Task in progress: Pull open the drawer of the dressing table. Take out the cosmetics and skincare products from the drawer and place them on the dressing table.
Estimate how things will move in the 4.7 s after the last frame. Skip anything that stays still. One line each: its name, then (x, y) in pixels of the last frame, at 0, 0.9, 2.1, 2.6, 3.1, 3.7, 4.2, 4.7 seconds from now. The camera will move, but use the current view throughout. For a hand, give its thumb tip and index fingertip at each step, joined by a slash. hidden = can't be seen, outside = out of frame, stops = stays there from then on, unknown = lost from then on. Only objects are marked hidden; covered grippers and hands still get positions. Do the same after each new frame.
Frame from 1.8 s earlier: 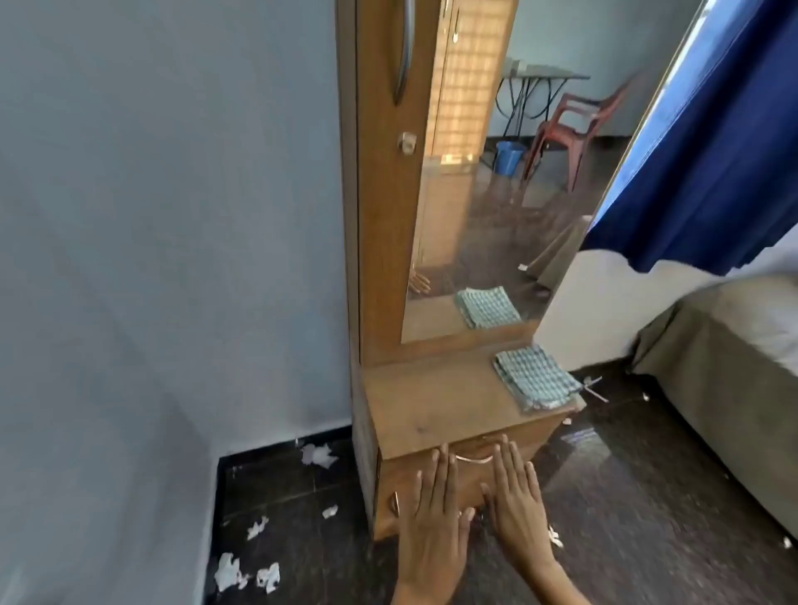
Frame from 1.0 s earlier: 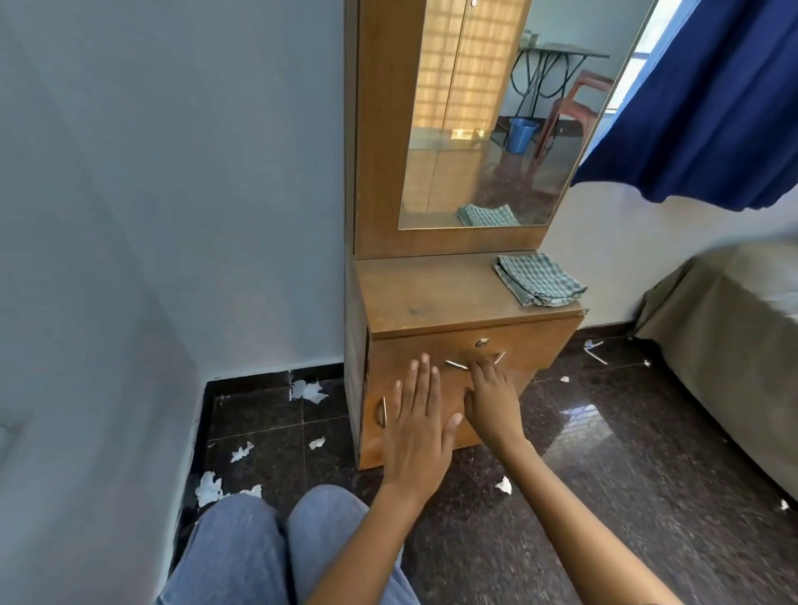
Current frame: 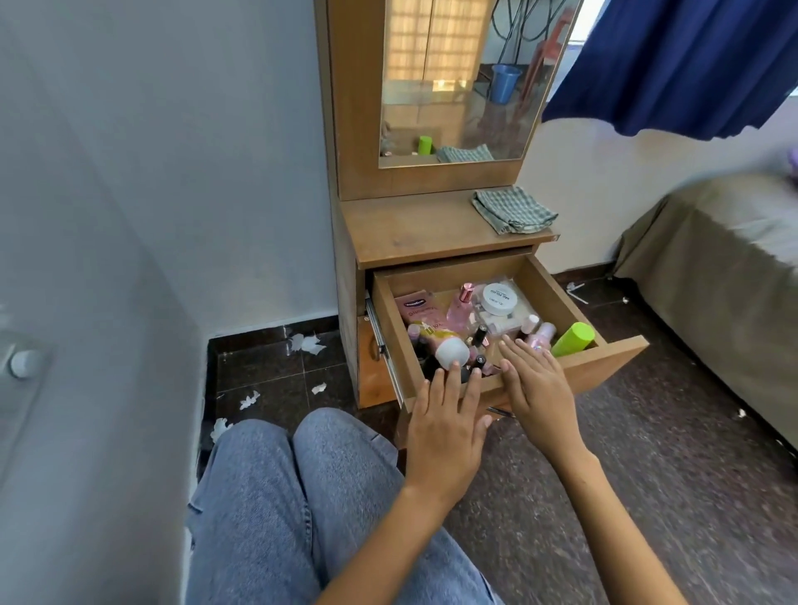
pink perfume bottle: (460, 308) (463, 298) (416, 227) (384, 200) (386, 193) stops
blue lip balm stick with pale cap: (414, 333) (414, 333) (414, 333) (414, 333) (414, 333) hidden hidden (382, 228)
left hand: (485, 414)/(473, 373) (459, 318)/(458, 302) (426, 235)/(416, 223) (391, 208)/(379, 195) (398, 223)/(386, 213) (429, 341)/(430, 334) (421, 319)/(426, 316) (386, 225)/(381, 212)
right hand: (506, 362)/(498, 342) (476, 300)/(484, 289) (450, 265)/(460, 240) (452, 283)/(456, 265) (455, 286)/(457, 269) (445, 292)/(442, 288) (444, 290)/(443, 284) (432, 296)/(431, 287)

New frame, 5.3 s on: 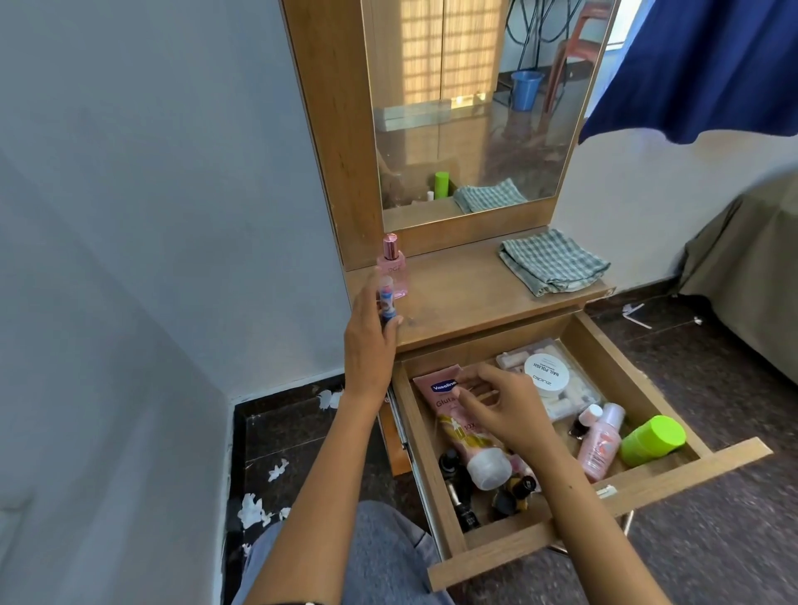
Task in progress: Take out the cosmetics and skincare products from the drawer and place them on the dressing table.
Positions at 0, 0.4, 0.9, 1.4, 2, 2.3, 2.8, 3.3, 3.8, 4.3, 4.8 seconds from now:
pink Vaseline lotion tube: (463, 423) (463, 423) (459, 418) (469, 398) (468, 290) (441, 263) (441, 253) (434, 246) stops
small black bottle with white label: (450, 465) (450, 465) (450, 465) (450, 465) (450, 465) (450, 465) (450, 465) (450, 465) (430, 424) (408, 380) (385, 333)
left hand: (400, 316)/(377, 270) (465, 419)/(461, 411) (457, 461)/(462, 453) (460, 452)/(461, 443) (421, 380)/(418, 328) (434, 356)/(421, 304) (442, 362)/(427, 312) (426, 410)/(430, 384) (462, 461)/(460, 436) (458, 415)/(459, 404) (392, 323)/(382, 310)
right hand: (455, 390)/(455, 383) (466, 383)/(462, 378) (445, 420)/(472, 389) (449, 416)/(490, 387) (437, 321)/(490, 274) (415, 292)/(465, 244) (437, 310)/(454, 275) (472, 361)/(471, 343) (468, 401)/(464, 396) stops

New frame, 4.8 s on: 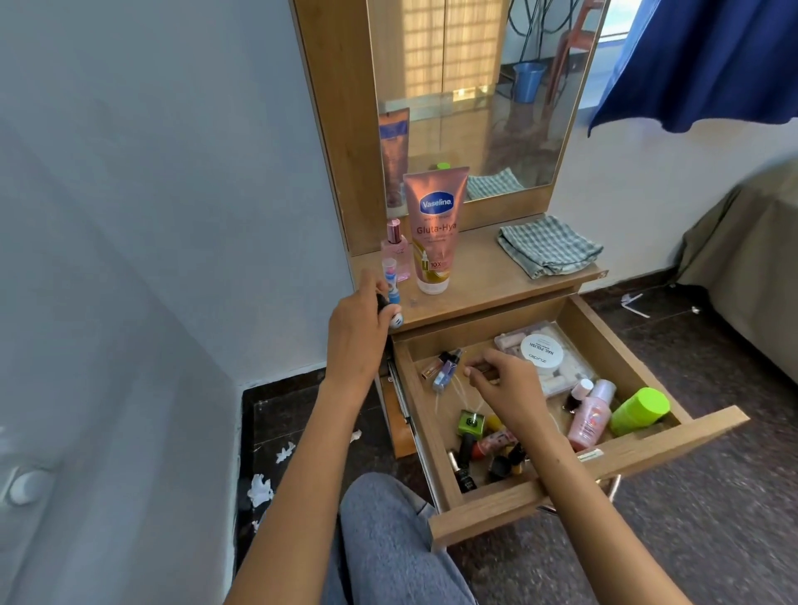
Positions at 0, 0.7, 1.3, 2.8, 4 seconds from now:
small black bottle with white label: (389, 311) (397, 297) stops
small blue spray bottle: (445, 372) (445, 372) (445, 372) (421, 286) (416, 287)
left hand: (395, 301)/(386, 288) (405, 298)/(390, 279) (399, 315)/(393, 303) (408, 353)/(406, 322) (408, 356)/(405, 321)
right hand: (468, 372)/(465, 369) (466, 372)/(462, 369) (458, 369)/(452, 362) (414, 295)/(424, 271) (457, 372)/(453, 364)

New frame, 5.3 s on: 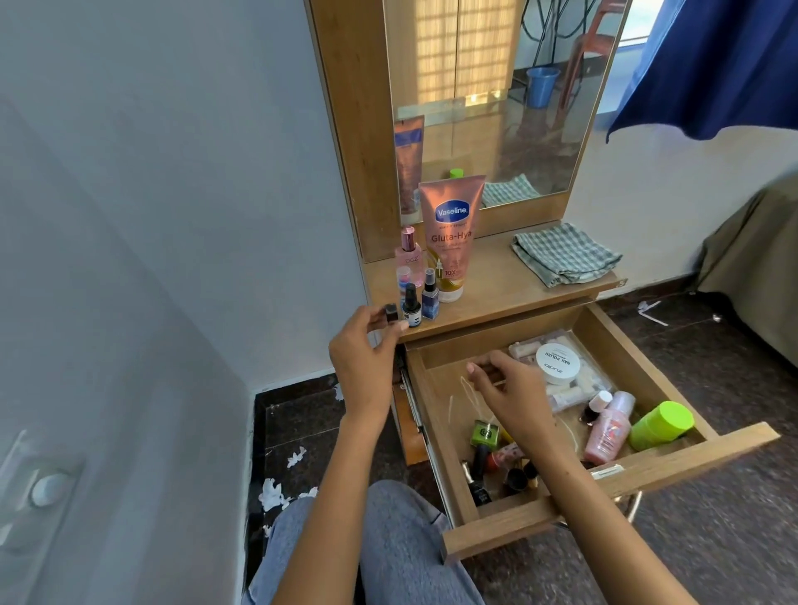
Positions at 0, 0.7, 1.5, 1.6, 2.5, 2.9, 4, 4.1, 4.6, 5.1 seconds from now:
green nail polish bottle: (484, 440) (484, 440) (487, 444) (489, 444) (466, 342) (481, 348) (469, 289) stops
pink and red lip balm stick: (504, 457) (504, 457) (504, 457) (504, 457) (504, 457) (504, 457) (504, 457) (504, 457) (504, 457) (480, 404)
left hand: (407, 320)/(395, 308) (405, 321)/(383, 299) (488, 422)/(507, 413) (489, 424)/(508, 413) (471, 352)/(472, 341) (458, 352)/(466, 332) (459, 386)/(448, 327) (459, 383)/(450, 327) (489, 384)/(482, 327) (498, 418)/(492, 412)
right hand: (471, 366)/(469, 370) (469, 372)/(469, 374) (502, 366)/(501, 366) (504, 366)/(502, 365) (465, 373)/(474, 340) (469, 367)/(483, 339) (455, 304)/(478, 288) (457, 306)/(483, 290) (509, 380)/(508, 376) (509, 380)/(508, 376)

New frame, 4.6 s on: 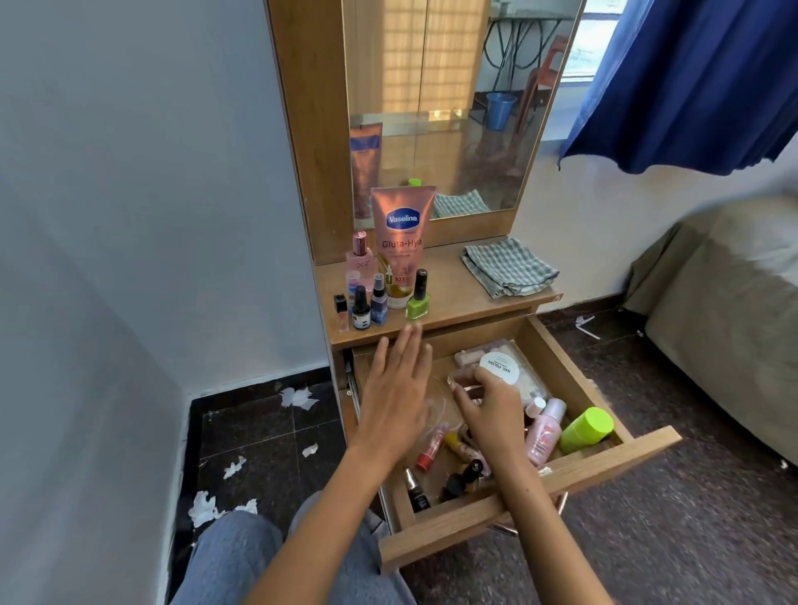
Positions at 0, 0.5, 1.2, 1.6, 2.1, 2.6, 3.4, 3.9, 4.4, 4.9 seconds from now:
pink and red lip balm stick: (433, 447) (415, 401) (397, 353) (400, 305) (394, 294) (393, 293) (397, 299) stops
beige nail polish with tall black cap: hidden hidden hidden hidden hidden hidden hidden (471, 428) (438, 386) (348, 359)
left hand: (433, 389)/(429, 334) (441, 423)/(436, 418) (412, 352)/(402, 342) (406, 377)/(385, 327) (404, 370)/(383, 323) (404, 371)/(385, 322) (401, 373)/(385, 326) (473, 441)/(481, 399) (458, 387)/(442, 391) (364, 378)/(351, 354)
right hand: (453, 386)/(452, 382) (453, 386)/(452, 382) (419, 351)/(421, 340) (405, 297)/(417, 288) (398, 306)/(413, 296) (402, 315)/(410, 306) (403, 321)/(406, 319) (484, 372)/(482, 364) (466, 370)/(464, 373) (386, 384)/(384, 368)

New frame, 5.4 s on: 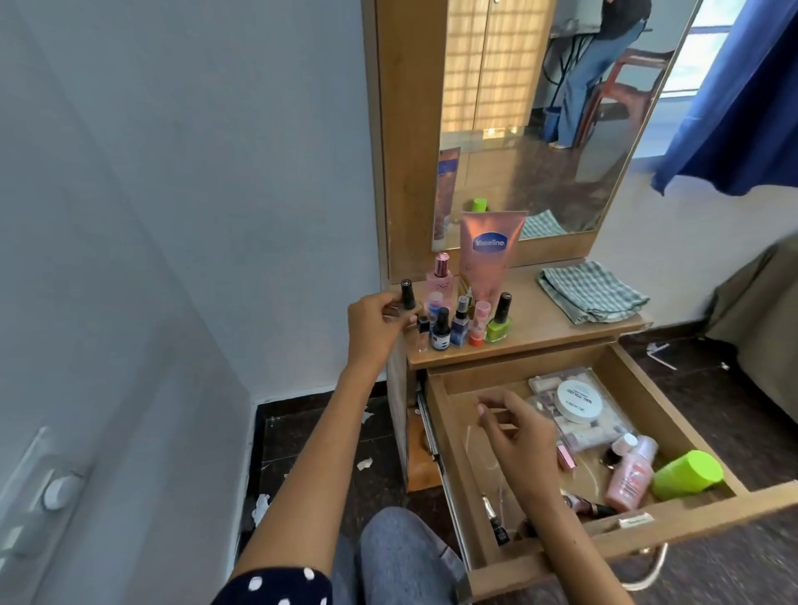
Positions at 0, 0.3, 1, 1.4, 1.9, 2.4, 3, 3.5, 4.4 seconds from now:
nail polish with wide dark cap: (536, 524) (536, 524) (536, 524) (536, 524) (534, 495) (516, 399) (518, 324) (508, 321) (508, 321)
lip balm tube with yellow cap: (571, 492) (571, 492) (571, 492) (571, 492) (571, 492) (571, 492) (571, 492) (571, 492) (526, 450)
left hand: (415, 313)/(408, 295) (414, 313)/(413, 295) (527, 479)/(528, 457) (540, 525)/(554, 493) (546, 506)/(549, 475) (527, 405)/(521, 372) (507, 402)/(502, 345) (504, 401)/(501, 346) (497, 447)/(508, 406)
right hand: (481, 412)/(477, 403) (480, 412)/(474, 404) (554, 424)/(550, 417) (547, 429)/(543, 421) (545, 425)/(543, 420) (506, 419)/(508, 399) (508, 338)/(520, 320) (529, 353)/(538, 337) (506, 449)/(510, 434)

